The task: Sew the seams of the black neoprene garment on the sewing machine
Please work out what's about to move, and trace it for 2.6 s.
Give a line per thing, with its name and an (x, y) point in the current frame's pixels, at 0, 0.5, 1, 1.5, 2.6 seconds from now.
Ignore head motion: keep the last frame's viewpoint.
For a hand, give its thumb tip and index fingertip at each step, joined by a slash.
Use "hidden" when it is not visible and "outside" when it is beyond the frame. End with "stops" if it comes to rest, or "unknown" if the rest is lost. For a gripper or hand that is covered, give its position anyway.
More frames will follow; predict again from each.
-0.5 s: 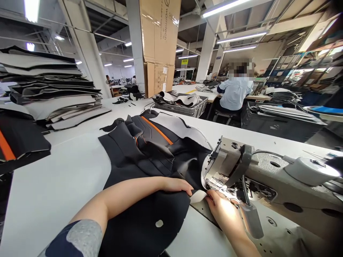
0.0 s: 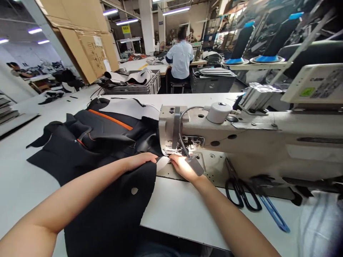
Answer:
black neoprene garment with orange stripe: (102, 158) (105, 153) (106, 153) (109, 154) (113, 155)
left hand: (155, 163)/(161, 167) (155, 164)/(162, 167) (162, 170)/(161, 174) (167, 185)/(158, 185) (161, 156)/(166, 156)
right hand: (173, 160)/(170, 160) (174, 160)/(170, 160) (169, 159)/(169, 160) (173, 164)/(170, 167) (171, 183)/(165, 163)

